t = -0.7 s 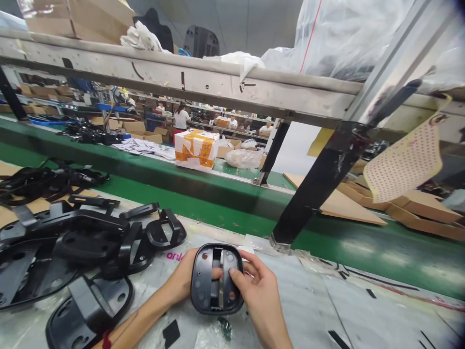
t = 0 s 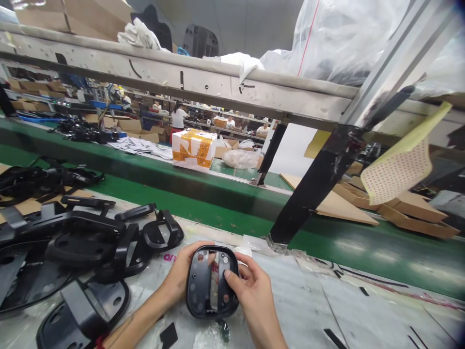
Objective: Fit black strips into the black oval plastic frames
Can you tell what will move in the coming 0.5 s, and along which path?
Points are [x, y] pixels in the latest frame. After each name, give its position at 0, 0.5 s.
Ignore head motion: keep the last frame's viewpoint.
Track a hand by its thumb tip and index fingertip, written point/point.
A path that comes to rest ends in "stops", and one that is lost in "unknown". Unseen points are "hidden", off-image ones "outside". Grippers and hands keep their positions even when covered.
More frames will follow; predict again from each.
left hand: [217, 255]/[218, 252] [217, 258]/[214, 261]

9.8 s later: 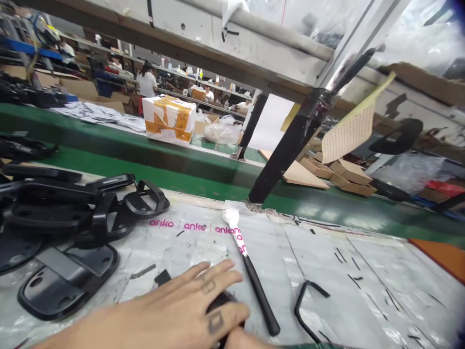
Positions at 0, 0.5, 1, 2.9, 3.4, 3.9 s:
black oval plastic frame: [220, 315] hidden hidden hidden [185, 335] [186, 329]
black bent strip: hidden hidden hidden hidden [207, 277] [219, 287]

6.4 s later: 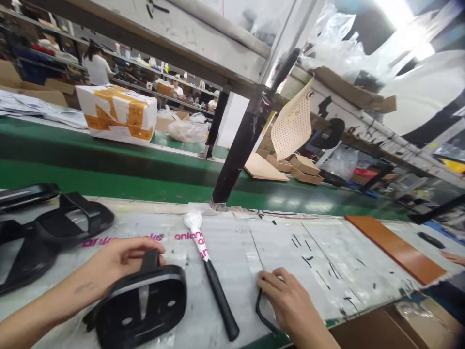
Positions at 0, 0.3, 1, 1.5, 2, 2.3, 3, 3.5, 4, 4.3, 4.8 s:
black oval plastic frame: [100, 308] [171, 277] [172, 274] [169, 288] [165, 275] [166, 275] [172, 274] [173, 276] [172, 293] stops
black bent strip: [259, 302] [204, 298] [180, 277] [180, 284] [180, 288] [180, 291] [179, 298] [180, 267] [176, 252] [180, 252] [181, 252]
right hand: [282, 284]/[263, 280] [206, 281]/[205, 286] [176, 271]/[171, 267] [169, 286]/[163, 284] [163, 292]/[161, 283] unknown

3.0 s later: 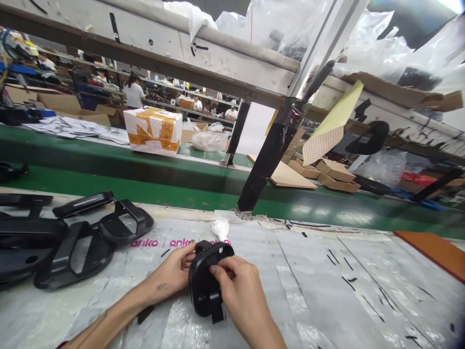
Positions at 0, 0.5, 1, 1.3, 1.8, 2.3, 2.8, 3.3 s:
black oval plastic frame: [210, 277] [212, 279] [214, 295] [215, 295] [216, 297] [229, 294] [222, 283] [207, 290]
black bent strip: [217, 302] [214, 272] [206, 257] [208, 258] [208, 257] [215, 256] [213, 247] [207, 257]
left hand: [210, 275]/[213, 253] [212, 277]/[214, 256] [210, 274]/[211, 246] [202, 262]/[210, 249] [205, 266]/[212, 251] [205, 290]/[206, 283] [203, 268]/[208, 275] [201, 261]/[205, 256]
right hand: [216, 266]/[212, 280] [219, 261]/[222, 260] [224, 270]/[227, 258] [220, 273]/[227, 261] [221, 274]/[228, 262] [234, 272]/[241, 261] [230, 270]/[236, 260] [220, 269]/[217, 262]

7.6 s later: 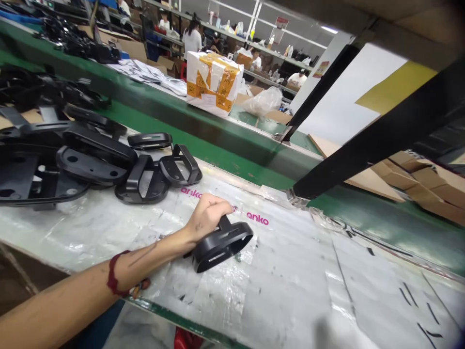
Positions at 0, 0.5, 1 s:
black oval plastic frame: [222, 246] [220, 244] [232, 240]
black bent strip: [224, 222] [222, 221] [239, 243]
left hand: [232, 210]/[214, 220] [231, 208]/[215, 218] [232, 212]/[228, 222]

